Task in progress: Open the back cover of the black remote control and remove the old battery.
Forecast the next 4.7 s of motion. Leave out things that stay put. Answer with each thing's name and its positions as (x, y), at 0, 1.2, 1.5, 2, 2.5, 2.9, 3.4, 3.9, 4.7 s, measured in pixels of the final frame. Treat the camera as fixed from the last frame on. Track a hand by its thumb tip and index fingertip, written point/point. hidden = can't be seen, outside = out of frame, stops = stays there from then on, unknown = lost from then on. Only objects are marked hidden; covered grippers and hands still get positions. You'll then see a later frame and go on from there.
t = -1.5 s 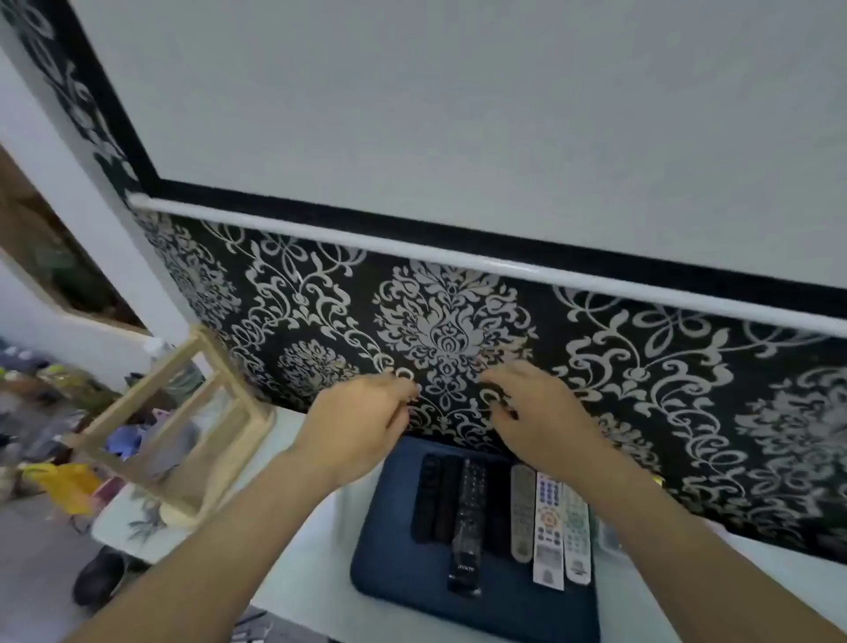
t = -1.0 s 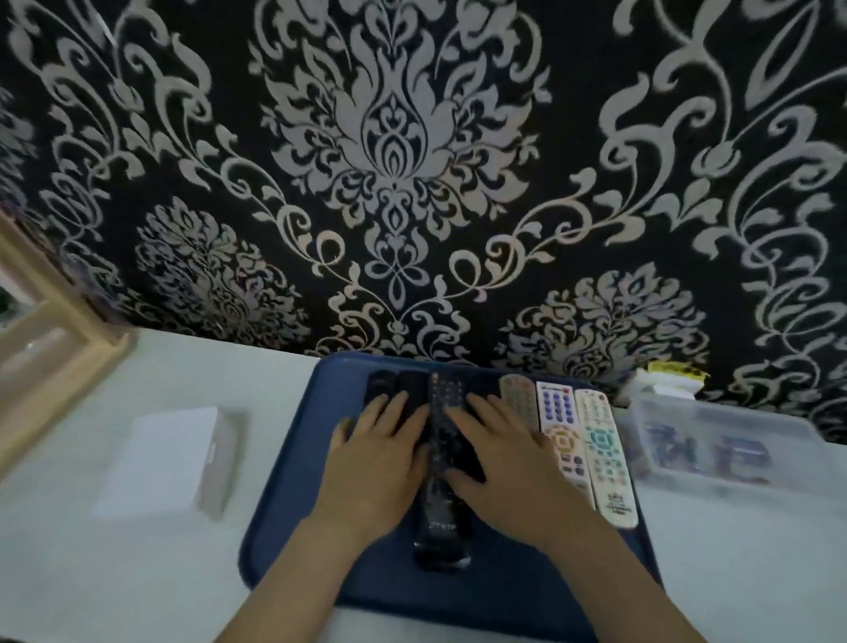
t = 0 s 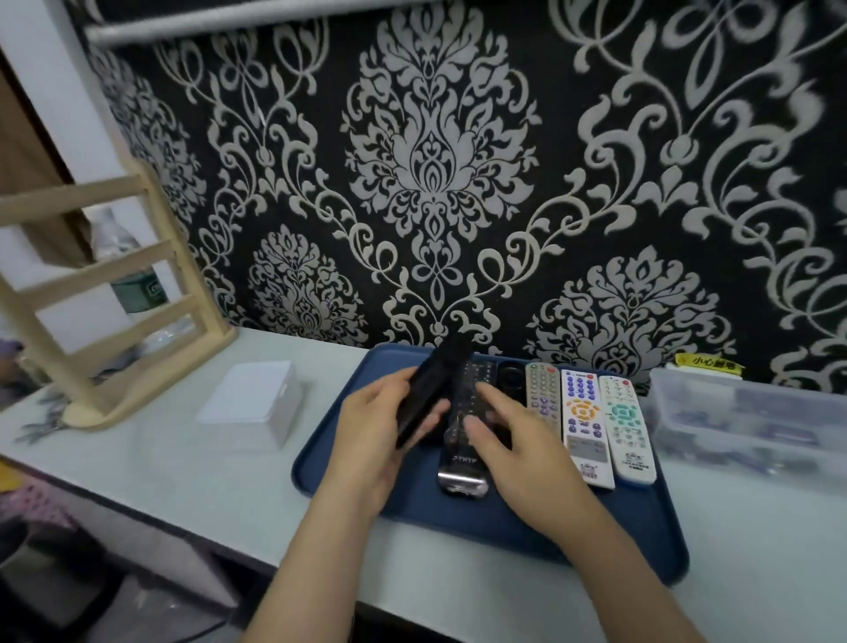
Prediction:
slim black remote control: (431, 387) (570, 371) (593, 387) (509, 392) (493, 389) (447, 449) (474, 402) (432, 368) (433, 378)
black remote back cover: hidden (549, 396) (571, 411) (497, 417) (387, 390) (346, 445) (345, 443) hidden hidden
purple AAA battery: hidden hidden hidden hidden (477, 422) (475, 425) (473, 429) (419, 402) (449, 413)
purple AAA battery: hidden hidden hidden hidden (489, 425) (487, 426) (484, 428) (430, 405) (460, 409)
left hand: (413, 380)/(434, 372) (543, 385)/(552, 367) (577, 433)/(573, 353) (520, 429)/(523, 388) (374, 386)/(391, 376) (327, 447)/(341, 420) (319, 449)/(325, 428) (433, 412)/(437, 388) (456, 425)/(453, 386)
right hand: (463, 412)/(451, 379) (546, 370)/(522, 358) (564, 370)/(542, 367) (509, 356)/(477, 370) (497, 353)/(460, 357) (432, 447)/(433, 456) (465, 371)/(438, 378) (435, 390)/(410, 375) (455, 372)/(421, 381)

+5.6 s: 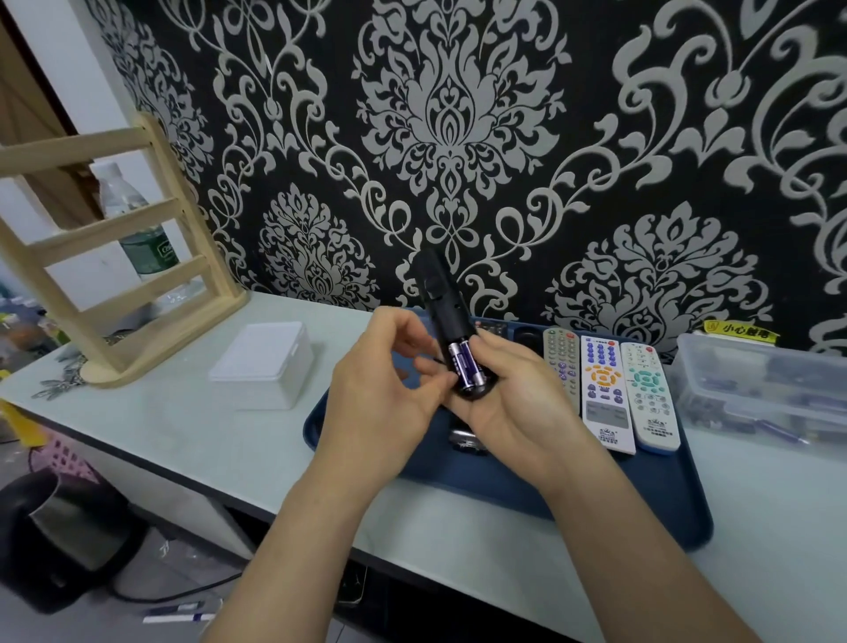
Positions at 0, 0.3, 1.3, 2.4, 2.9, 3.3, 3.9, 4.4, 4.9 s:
slim black remote control: (451, 322) (446, 325) (438, 329) (468, 334) (459, 342) (467, 339) (482, 336) (467, 335) (456, 339)
purple AAA battery: (459, 365) (458, 369) (452, 376) hidden (463, 384) hidden hidden hidden hidden
purple AAA battery: (470, 362) (467, 366) (464, 375) (479, 368) (474, 379) (478, 370) (479, 368) (479, 367) (470, 374)
left hand: (454, 376)/(435, 340) (457, 371)/(445, 352) (461, 394)/(458, 355) (478, 383)/(483, 360) (475, 396)/(477, 378) (474, 396)/(485, 368) (476, 378)/(493, 360) (469, 377)/(481, 362) (452, 362)/(463, 351)
right hand: (465, 341)/(434, 332) (464, 340)/(428, 334) (463, 341)/(426, 339) (481, 349)/(443, 350) (480, 357)/(444, 363) (485, 353)/(448, 363) (493, 355)/(460, 365) (481, 353)/(444, 354) (469, 354)/(434, 351)

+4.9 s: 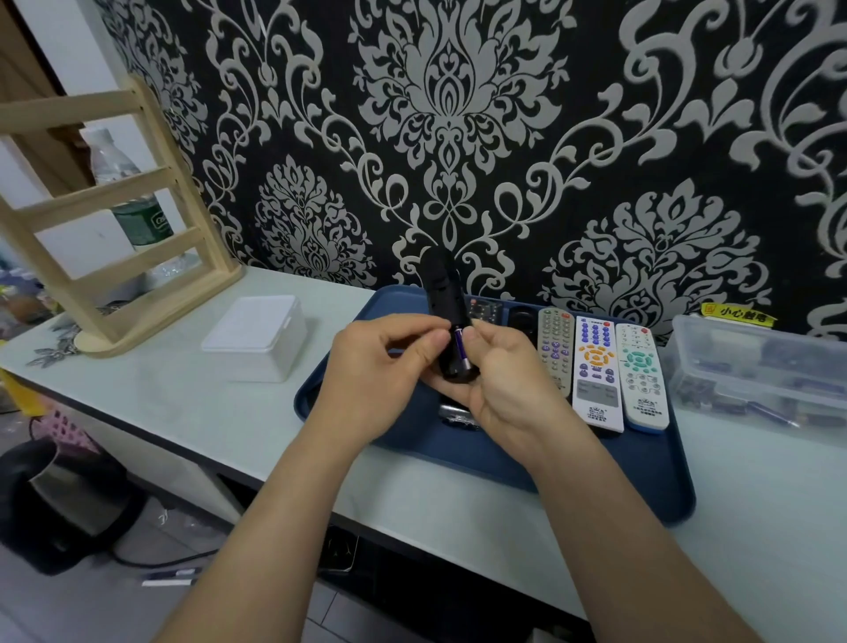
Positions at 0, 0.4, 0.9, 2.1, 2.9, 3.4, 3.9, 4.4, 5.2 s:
slim black remote control: (447, 313) (458, 307) (458, 296) (485, 304) (458, 324) (440, 345) (457, 366) (435, 370) (427, 367)
purple AAA battery: (461, 349) (470, 343) (451, 343) (498, 336) (479, 361) (469, 336) (459, 313) hidden hidden
left hand: (443, 336)/(454, 324) (359, 296)/(386, 303) (464, 345)/(455, 339) (470, 352)/(475, 329) (485, 382)/(479, 341) (471, 371)/(461, 291) (458, 345)/(474, 324) (428, 313)/(435, 296) (409, 322)/(416, 322)
right hand: (461, 329)/(425, 325) (467, 327)/(439, 315) (451, 330)/(428, 309) (503, 279)/(449, 300) (474, 292)/(444, 332) (450, 354)/(463, 374) (462, 308)/(449, 308) (434, 326)/(422, 306) (411, 337)/(399, 309)

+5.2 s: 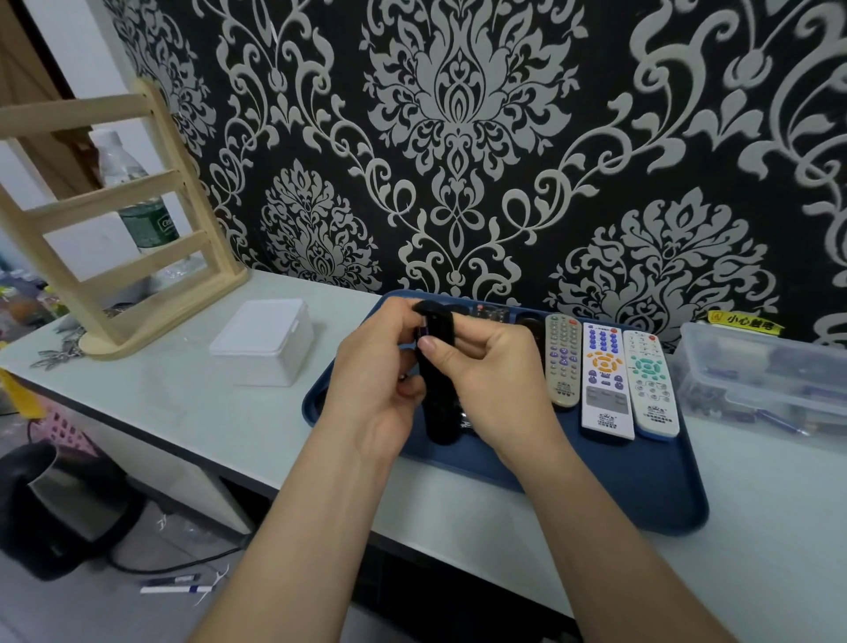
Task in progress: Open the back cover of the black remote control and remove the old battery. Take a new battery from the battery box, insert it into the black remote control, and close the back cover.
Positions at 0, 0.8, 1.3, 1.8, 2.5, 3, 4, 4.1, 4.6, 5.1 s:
slim black remote control: (439, 373) (448, 365) (445, 380) (395, 362) (370, 366) (403, 367) (424, 382) (423, 382) (414, 356) (440, 323)
small white lidded plastic box: (262, 341) (262, 341) (262, 341) (271, 347) (291, 335) (333, 339) (298, 363) (300, 358) (246, 368) (246, 368)
left hand: (422, 326)/(431, 327) (418, 295)/(451, 295) (290, 295)/(286, 299) (283, 372)/(265, 325) (243, 312)/(256, 304) (196, 259)/(205, 253) (262, 319)/(257, 342) (246, 316)/(246, 349) (260, 345)/(278, 356) (334, 326)/(345, 325)
right hand: (423, 342)/(411, 314) (434, 329)/(427, 299) (447, 302)/(423, 305) (365, 292)/(351, 327) (279, 342)/(289, 332) (327, 374)/(320, 302) (371, 331)/(375, 307) (377, 328)/(376, 310) (419, 306)/(403, 319) (429, 319)/(429, 294)

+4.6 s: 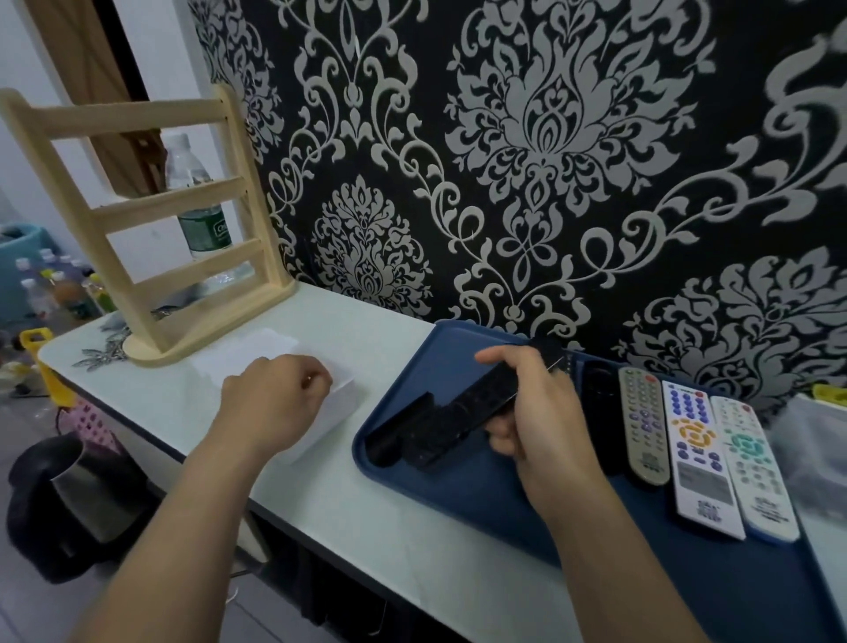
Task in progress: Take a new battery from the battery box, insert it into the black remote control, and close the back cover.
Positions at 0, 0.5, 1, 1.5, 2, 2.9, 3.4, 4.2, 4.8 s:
slim black remote control: (479, 404) (511, 371) (462, 451) (487, 456) stops
clear plastic battery box: (814, 457) (814, 457) (814, 457) outside outside outside outside stops
left hand: (311, 372)/(328, 385) (399, 364)/(408, 362) (455, 397)/(471, 384) outside outside outside outside outside outside
right hand: (498, 353)/(478, 366) (508, 369)/(507, 340) (533, 431)/(524, 405) outside outside outside outside outside outside

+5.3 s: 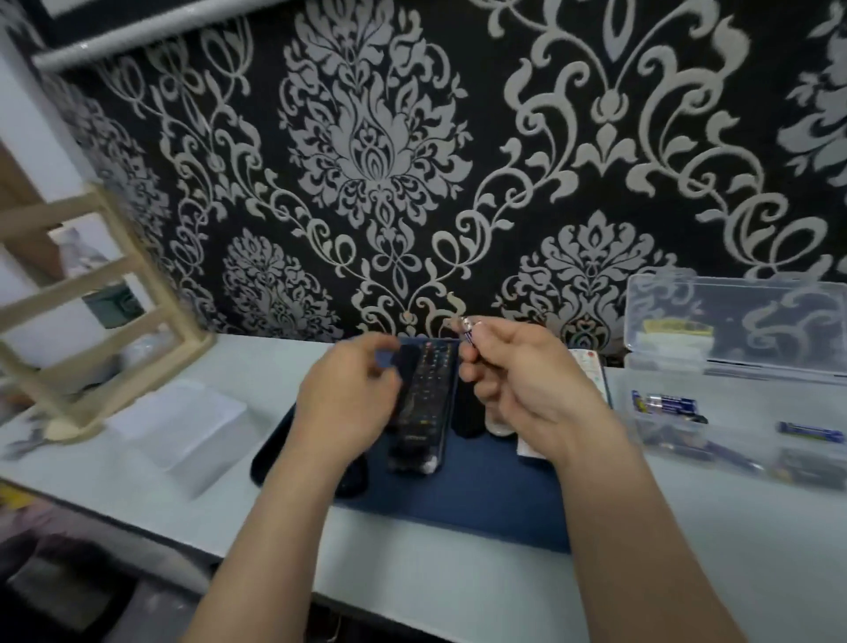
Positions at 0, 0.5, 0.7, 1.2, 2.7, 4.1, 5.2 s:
slim black remote control: (352, 475) (329, 425) (303, 395) (295, 370) (317, 350) (439, 294) (379, 330)
purple AAA battery: (466, 330) (397, 372) (387, 379) (340, 373) (368, 388) (457, 330) (422, 386)
purple AAA battery: (472, 333) (403, 375) (400, 386) (397, 367) hidden (383, 347) (412, 391)
left hand: (389, 369)/(398, 346) (351, 440)/(317, 412) (327, 401)/(324, 396) (298, 357)/(323, 343) (368, 371)/(364, 356) (392, 359)/(387, 329) (408, 352)/(412, 368)
right hand: (466, 331)/(447, 333) (386, 360)/(376, 350) (381, 359)/(376, 360) (345, 378)/(349, 376) (363, 383)/(381, 394) (442, 343)/(426, 345) (413, 385)/(398, 388)

